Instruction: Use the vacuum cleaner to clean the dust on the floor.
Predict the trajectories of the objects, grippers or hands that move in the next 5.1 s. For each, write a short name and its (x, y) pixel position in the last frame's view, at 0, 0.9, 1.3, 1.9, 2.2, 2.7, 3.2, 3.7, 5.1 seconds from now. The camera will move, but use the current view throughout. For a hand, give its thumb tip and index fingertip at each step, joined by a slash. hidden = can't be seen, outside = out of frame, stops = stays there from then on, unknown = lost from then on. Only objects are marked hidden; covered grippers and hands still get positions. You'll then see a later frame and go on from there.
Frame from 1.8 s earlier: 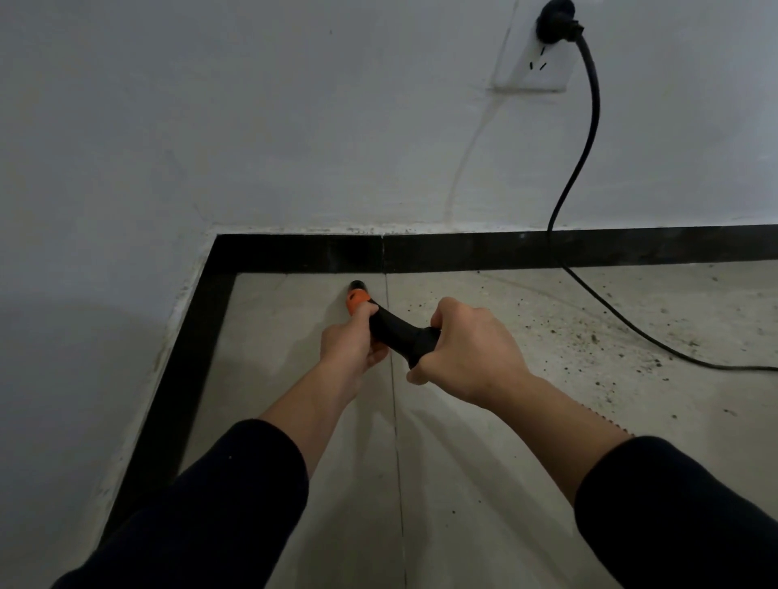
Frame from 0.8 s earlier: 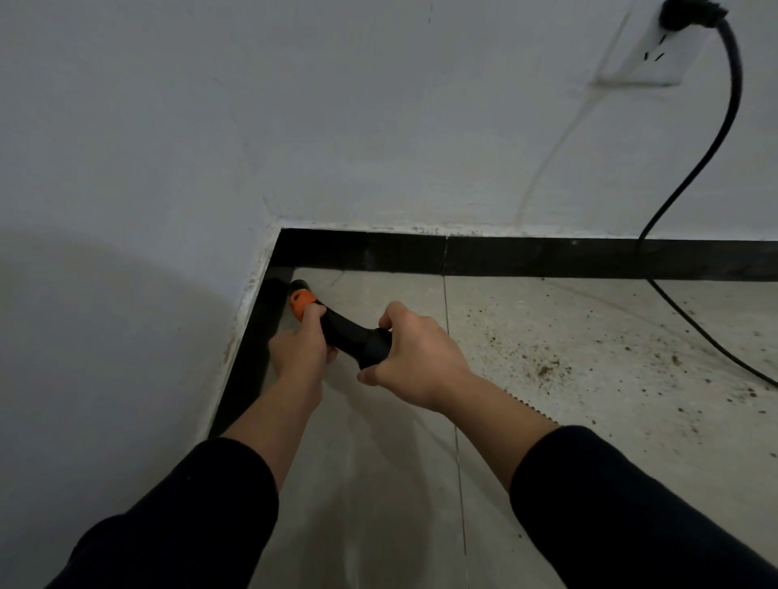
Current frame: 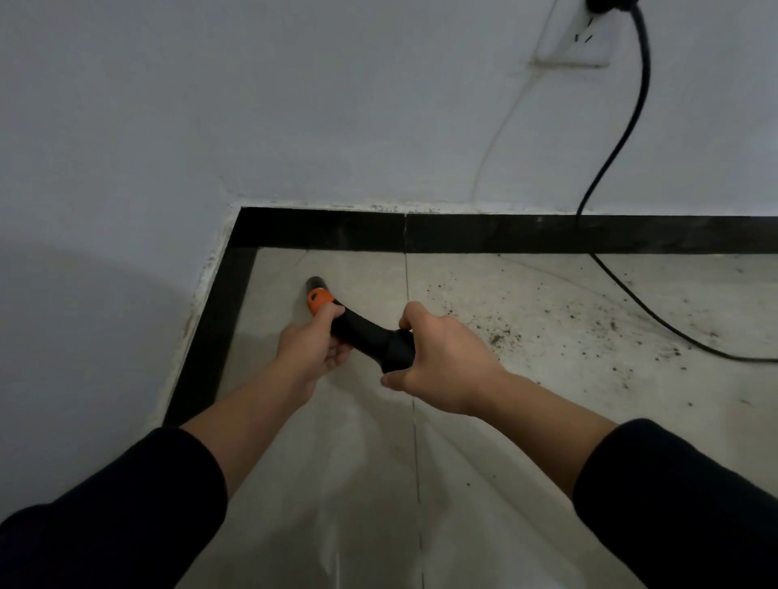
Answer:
vacuum hose with black and orange nozzle handle: (361, 334) (485, 447) (511, 467) (571, 485) (611, 496) (678, 522) (686, 502) (625, 475) (592, 447)
left hand: (340, 308)/(340, 320) (457, 411)/(459, 431) (481, 428)/(479, 451) (538, 442)/(540, 470) (576, 452)/(575, 479) (634, 471)/(635, 503) (642, 452)/(642, 484) (587, 430)/(591, 463) (558, 406)/(561, 432)
right hand: (381, 371)/(399, 330) (538, 514)/(557, 462) (569, 553)/(579, 472) (641, 579)/(652, 491) outside/(705, 513) outside outside (706, 576)/(720, 490) (661, 534)/(673, 454)

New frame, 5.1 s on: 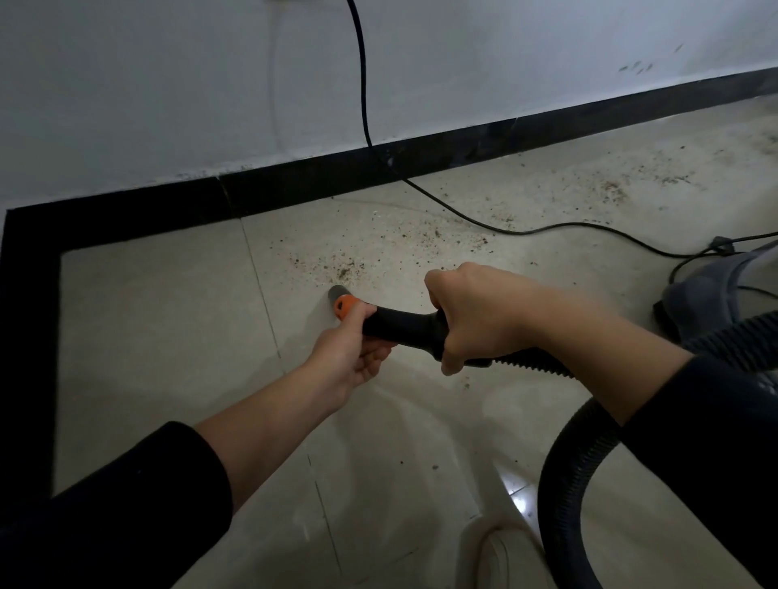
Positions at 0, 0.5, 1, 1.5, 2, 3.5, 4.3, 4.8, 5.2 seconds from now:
vacuum hose with black and orange nozzle handle: (395, 325) (435, 316) (421, 307) (374, 314) (320, 324) (401, 303) (395, 294) (360, 298) (330, 304)
left hand: (372, 305)/(383, 326) (412, 295)/(423, 321) (398, 286)/(411, 312) (352, 294)/(367, 317) (296, 305)/(313, 324) (376, 280)/(391, 304) (374, 274)/(385, 296) (336, 278)/(353, 299) (306, 286)/(320, 304)
right hand: (436, 365)/(436, 308) (476, 354)/(477, 298) (459, 342)/(462, 288) (413, 349)/(413, 293) (358, 358)/(358, 304) (434, 336)/(438, 286) (427, 323)/(432, 273) (391, 331)/(393, 279) (362, 336)/(363, 286)

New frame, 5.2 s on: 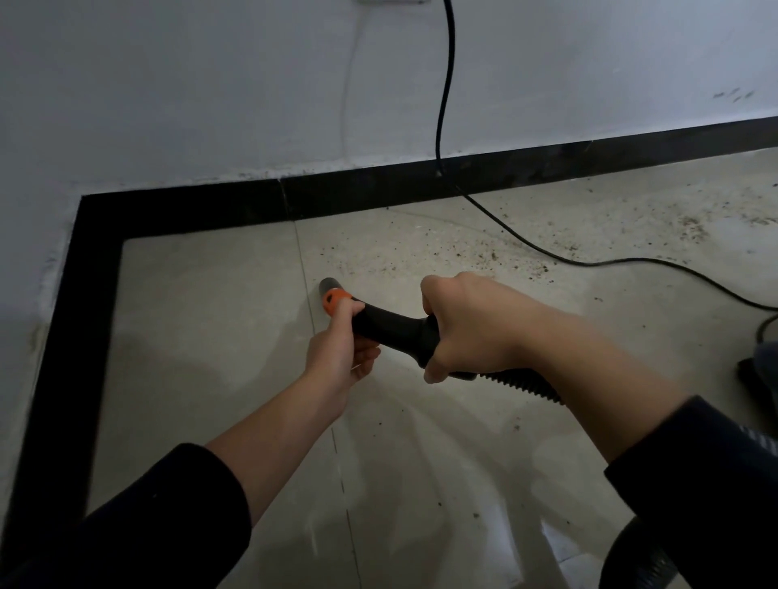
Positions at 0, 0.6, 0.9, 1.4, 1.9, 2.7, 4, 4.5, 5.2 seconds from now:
vacuum hose with black and orange nozzle handle: (385, 327) (374, 321) (395, 318) (432, 314) (454, 304) (413, 299) (381, 296) (410, 287) (432, 278)
left hand: (360, 302)/(371, 323) (348, 297)/(360, 317) (369, 292)/(381, 314) (407, 287)/(417, 310) (429, 279)/(441, 302) (386, 274)/(398, 295) (354, 269)/(363, 291) (386, 262)/(393, 286) (409, 255)/(415, 276)
right hand: (421, 369)/(427, 313) (403, 364)/(415, 311) (423, 362)/(437, 308) (462, 357)/(477, 304) (483, 343)/(500, 294) (439, 337)/(453, 287) (401, 334)/(418, 288) (430, 324)/(449, 280) (454, 310)/(469, 270)

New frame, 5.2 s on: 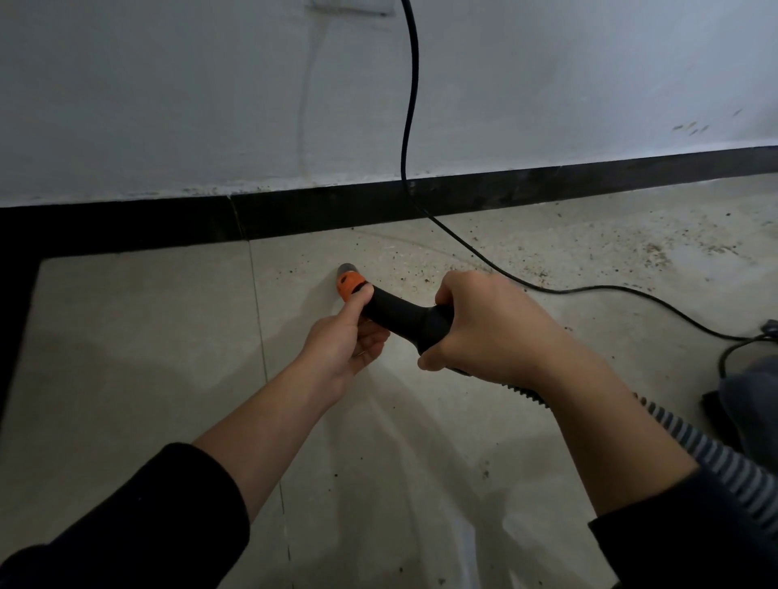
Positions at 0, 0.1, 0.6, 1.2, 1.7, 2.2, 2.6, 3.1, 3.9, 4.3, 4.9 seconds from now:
vacuum hose with black and orange nozzle handle: (394, 315) (392, 313) (377, 312) (382, 312) (352, 318) (320, 314) (322, 290) (350, 292) (352, 270) (368, 265) (393, 271)
left hand: (370, 288)/(377, 309) (368, 288)/(376, 307) (354, 285)/(358, 304) (360, 288)/(366, 307) (326, 293)/(334, 311) (294, 287)/(300, 304) (296, 263)/(304, 282) (324, 262)/(331, 285) (326, 245)/(332, 265) (345, 238)/(348, 261) (372, 245)/(374, 267)
right hand: (417, 356)/(434, 310) (415, 354)/(430, 309) (398, 343)/(400, 307) (425, 360)/(418, 321) (392, 365)/(385, 325) (351, 349)/(347, 311) (349, 316)/(347, 289) (375, 323)/(372, 287) (378, 295)/(374, 265) (396, 295)/(393, 262) (426, 313)/(425, 281)

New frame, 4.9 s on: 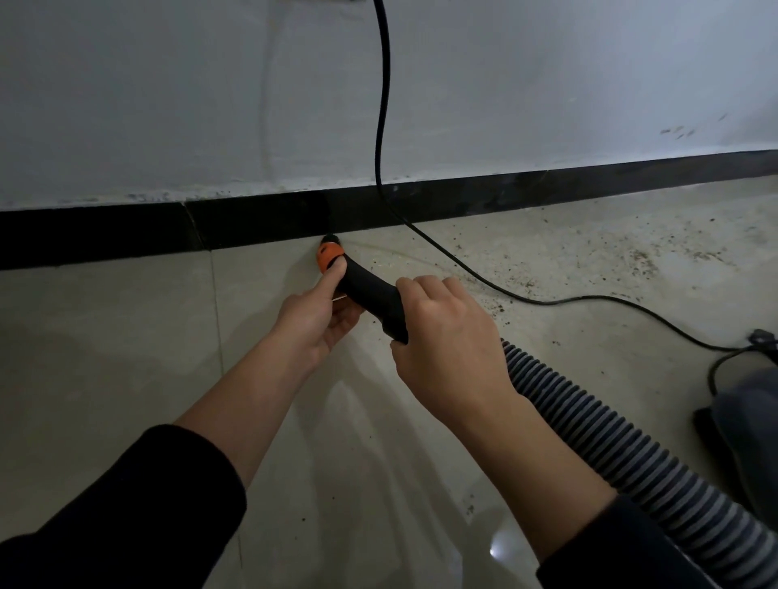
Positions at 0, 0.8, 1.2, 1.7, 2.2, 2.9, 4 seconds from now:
vacuum hose with black and orange nozzle handle: (367, 289) (380, 346) (396, 371) (420, 410) (444, 450) (521, 512) (608, 512)
left hand: (344, 260)/(348, 282) (357, 317)/(364, 334) (374, 340)/(379, 357) (399, 377)/(403, 399) (419, 410)/(423, 439) (495, 465)/(497, 492) (580, 464)/(577, 489)
right hand: (403, 338)/(401, 303) (430, 408)/(426, 376) (454, 439)/(448, 409) (487, 490)/(482, 465) (516, 533)/(505, 497) outside/(603, 567) outside/(707, 583)

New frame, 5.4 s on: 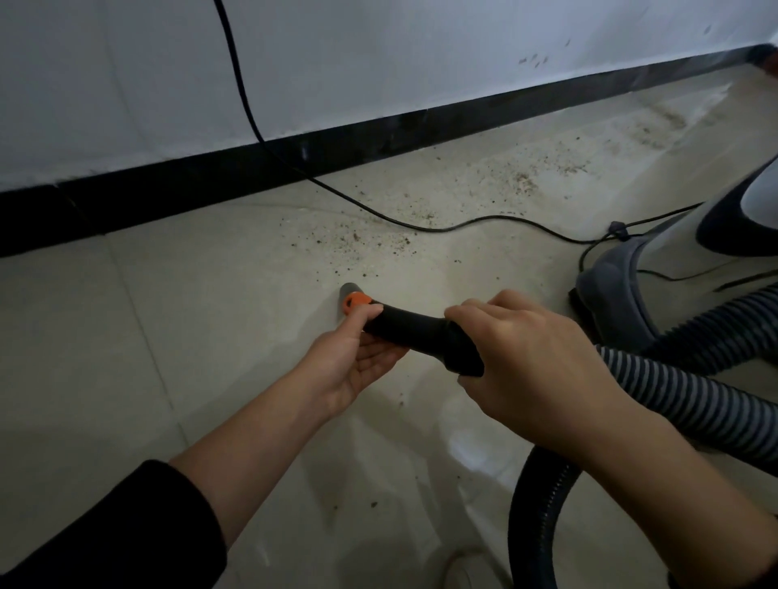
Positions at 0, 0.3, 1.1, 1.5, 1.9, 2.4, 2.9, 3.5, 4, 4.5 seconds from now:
vacuum hose with black and orange nozzle handle: (405, 328) (386, 325) (388, 308) (419, 295) (444, 280) (464, 266) (473, 265) (435, 260) (393, 268) (362, 278)
left hand: (385, 306)/(396, 327) (367, 302)/(377, 326) (366, 288)/(375, 310) (398, 273)/(402, 297) (421, 259)/(425, 285) (444, 244)/(451, 272) (457, 244)/(464, 270) (412, 237)/(419, 265) (371, 247)/(378, 271) (337, 256)/(345, 281)
right hand: (452, 355)/(443, 332) (438, 360)/(431, 338) (432, 336)/(431, 321) (455, 311)/(448, 296) (477, 288)/(470, 274) (493, 265)/(488, 255) (505, 263)/(496, 253) (467, 258)/(458, 246) (426, 268)/(419, 256) (395, 283)/(387, 268)

